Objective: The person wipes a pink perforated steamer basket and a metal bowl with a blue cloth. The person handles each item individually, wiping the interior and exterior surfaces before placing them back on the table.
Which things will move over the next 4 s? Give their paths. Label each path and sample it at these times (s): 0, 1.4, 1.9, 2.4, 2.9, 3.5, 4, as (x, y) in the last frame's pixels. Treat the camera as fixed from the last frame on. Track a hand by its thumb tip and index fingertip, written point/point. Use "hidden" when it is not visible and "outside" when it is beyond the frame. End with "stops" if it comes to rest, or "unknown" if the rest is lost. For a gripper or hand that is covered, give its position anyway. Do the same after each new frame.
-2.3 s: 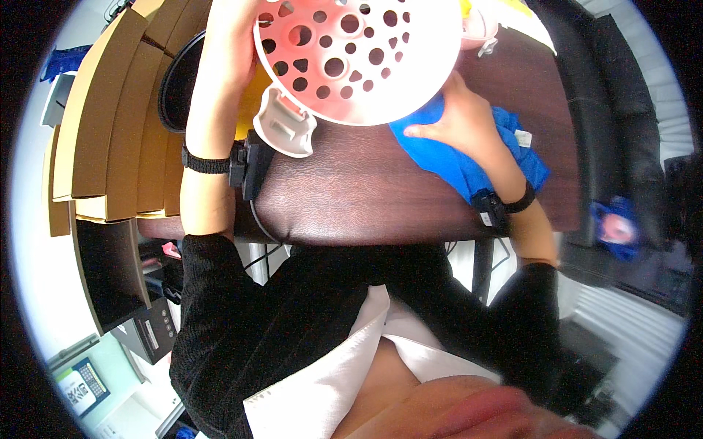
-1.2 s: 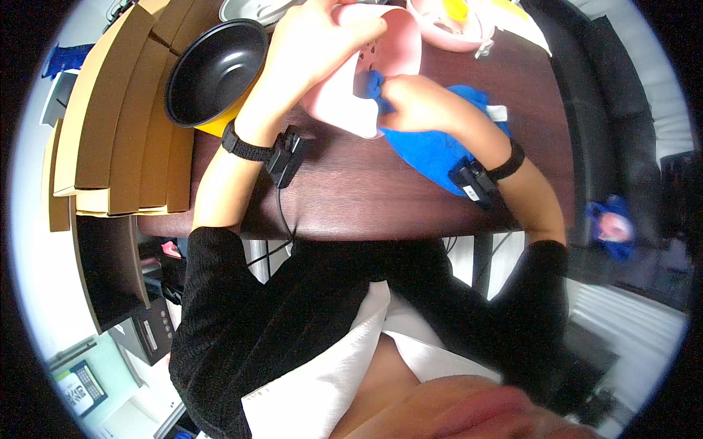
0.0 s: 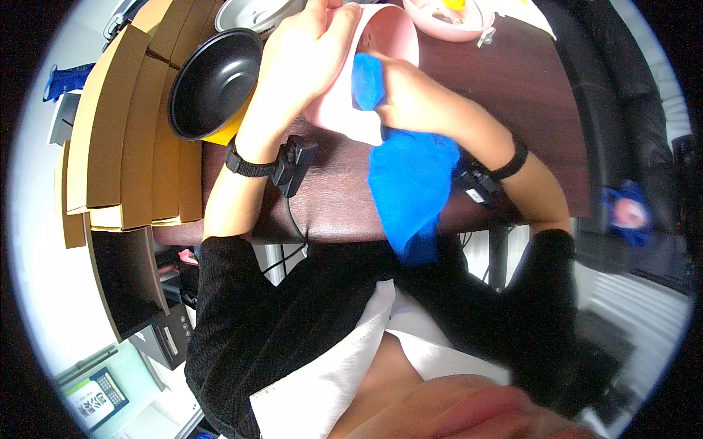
blue cloth: (409, 170) (421, 134) (417, 173) (420, 170) (413, 176) (474, 133) (523, 125)
left hand: (352, 7)/(349, 6) (355, 7)/(355, 5) (344, 10)/(346, 8) (356, 12)/(357, 8) (345, 7)/(352, 5) (339, 8)/(347, 5) (325, 24)/(333, 3)
right hand: (359, 112)/(352, 81) (399, 56)/(393, 39) (380, 124)/(380, 107) (385, 113)/(384, 93) (365, 106)/(359, 75) (483, 79)/(476, 55) (579, 82)/(576, 75)

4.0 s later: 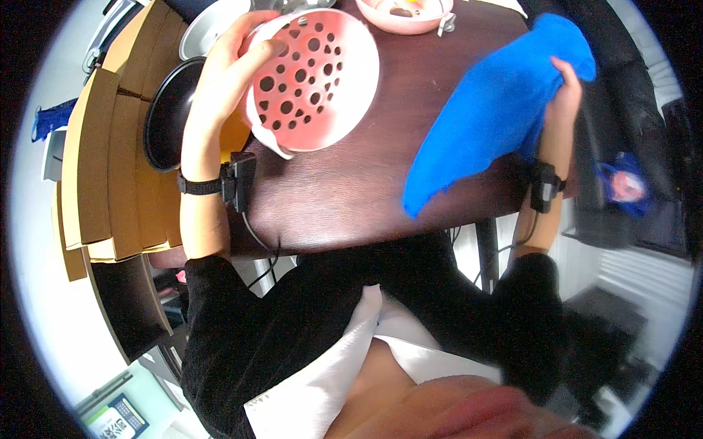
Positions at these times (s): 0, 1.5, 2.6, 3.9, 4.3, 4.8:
pink perforated steamer basket: (312, 80) (316, 34) (334, 69) (327, 74) stops
blue cloth: (494, 110) (474, 90) (475, 91) (486, 84) stops
left hand: (268, 44)/(276, 19) (251, 20)/(265, 14) (279, 58)/(284, 35) (315, 121)/(318, 113) stops
right hand: (551, 56)/(547, 49) (511, 57)/(524, 44) (502, 68)/(522, 49) (390, 49)/(388, 39) stops

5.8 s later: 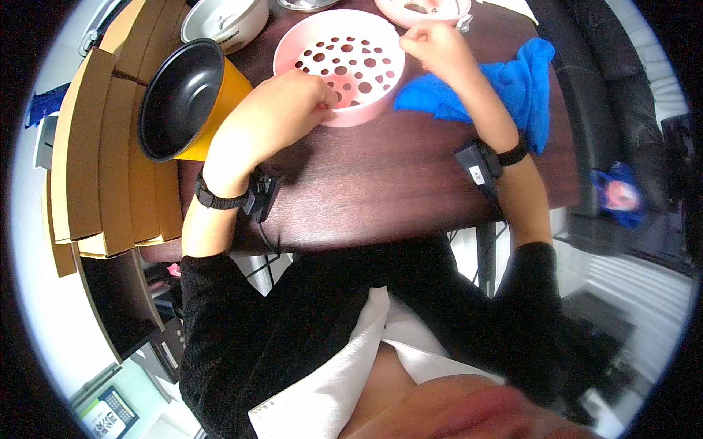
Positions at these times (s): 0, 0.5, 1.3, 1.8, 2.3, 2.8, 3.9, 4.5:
blue cloth: (503, 90) (503, 90) (485, 93) (434, 131) (436, 143) (439, 143) (447, 139) (452, 136)
left hand: (322, 114)/(324, 104) (321, 115)/(322, 106) (370, 116)/(366, 89) (388, 106)/(369, 93) (387, 104)/(372, 92) (389, 104)/(374, 91) (387, 105)/(373, 93) (363, 110)/(369, 90)
right hand: (395, 41)/(404, 45) (432, 28)/(436, 30) (525, 45)/(552, 49) (399, 47)/(405, 23) (405, 50)/(414, 39) (399, 51)/(402, 39) (402, 54)/(400, 41) (415, 42)/(420, 28)

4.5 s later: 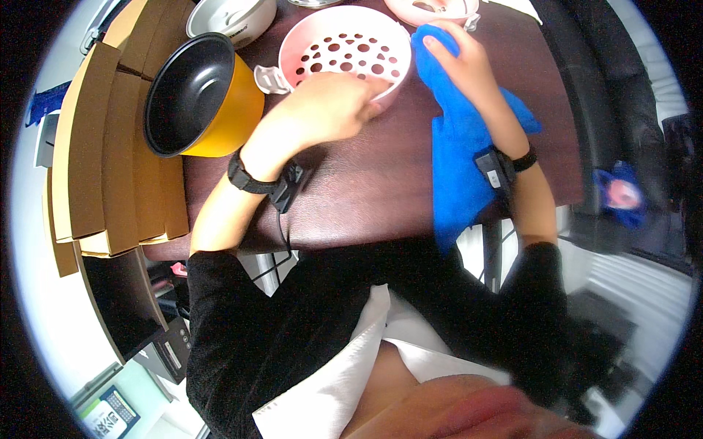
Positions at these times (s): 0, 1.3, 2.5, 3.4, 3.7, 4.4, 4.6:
pink perforated steamer basket: (345, 57) (336, 51) (344, 39) (351, 40) stops
blue cloth: (464, 134) (452, 151) (455, 140) (463, 143) (464, 141) (463, 162) (462, 159)
left hand: (375, 108)/(380, 88) (384, 92)/(369, 81) (359, 93)/(362, 69) (377, 91)/(373, 66) (380, 93)/(373, 72) (383, 93)/(370, 73) (382, 96)/(367, 75)
right hand: (426, 41)/(429, 27) (389, 85)/(396, 62) (415, 50)/(422, 35) (429, 57)/(410, 51) (430, 59)/(432, 41) (409, 118)/(403, 92) (416, 99)/(418, 75)

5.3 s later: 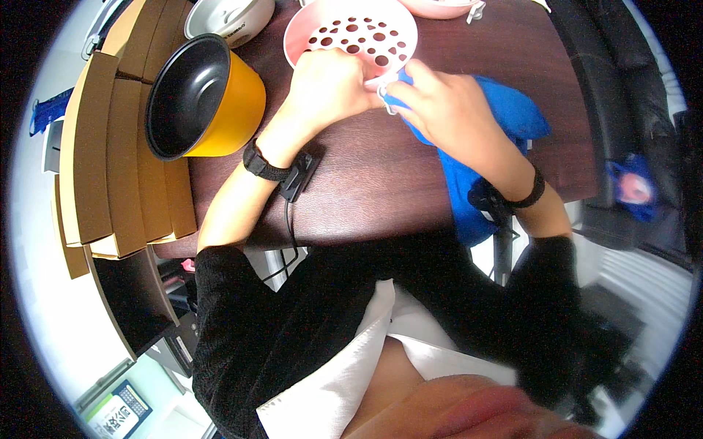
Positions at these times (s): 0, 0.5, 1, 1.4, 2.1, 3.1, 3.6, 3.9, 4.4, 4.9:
left hand: (383, 96)/(370, 72) (386, 97)/(372, 76) (388, 95)/(374, 77) (390, 96)/(370, 76) (397, 100)/(371, 79) (400, 98)/(374, 79) (396, 99)/(367, 77) (405, 112)/(369, 78) (394, 96)/(372, 76) (389, 92)/(369, 76)
right hand: (398, 106)/(400, 94) (397, 101)/(396, 89) (401, 105)/(397, 88) (410, 108)/(407, 95) (406, 108)/(408, 99) (420, 90)/(422, 76) (433, 120)/(435, 109) (433, 81)/(442, 67) (421, 116)/(423, 100) (406, 112)/(400, 101)

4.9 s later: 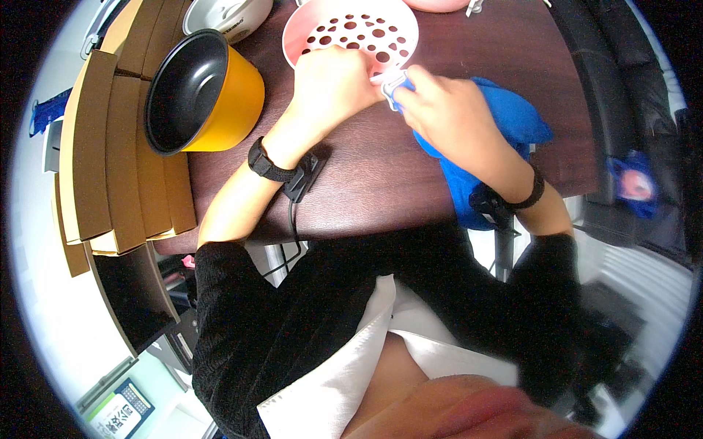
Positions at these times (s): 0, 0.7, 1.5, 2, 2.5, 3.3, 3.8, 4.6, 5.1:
pink perforated steamer basket: (350, 34) (350, 33) (345, 32) (345, 34) (344, 33) (350, 40) (345, 41) (347, 38) (365, 27)
blue cloth: (470, 162) (471, 161) (471, 156) (472, 156) (478, 148) (474, 136) (474, 145) stops
left hand: (388, 84)/(369, 69) (395, 86)/(368, 68) (396, 84)/(365, 69) (394, 82)/(364, 72) (391, 83)/(360, 72) (384, 69)/(344, 47) outside (288, 35)/(288, 19) (305, 19)/outside
right hand: (406, 105)/(399, 94) (416, 102)/(416, 84) (417, 87)/(426, 73) (414, 97)/(416, 82) (444, 75)/(453, 65) (440, 42)/(449, 34) (429, 55)/(440, 47) (424, 60)/(435, 50) (420, 65)/(429, 54)

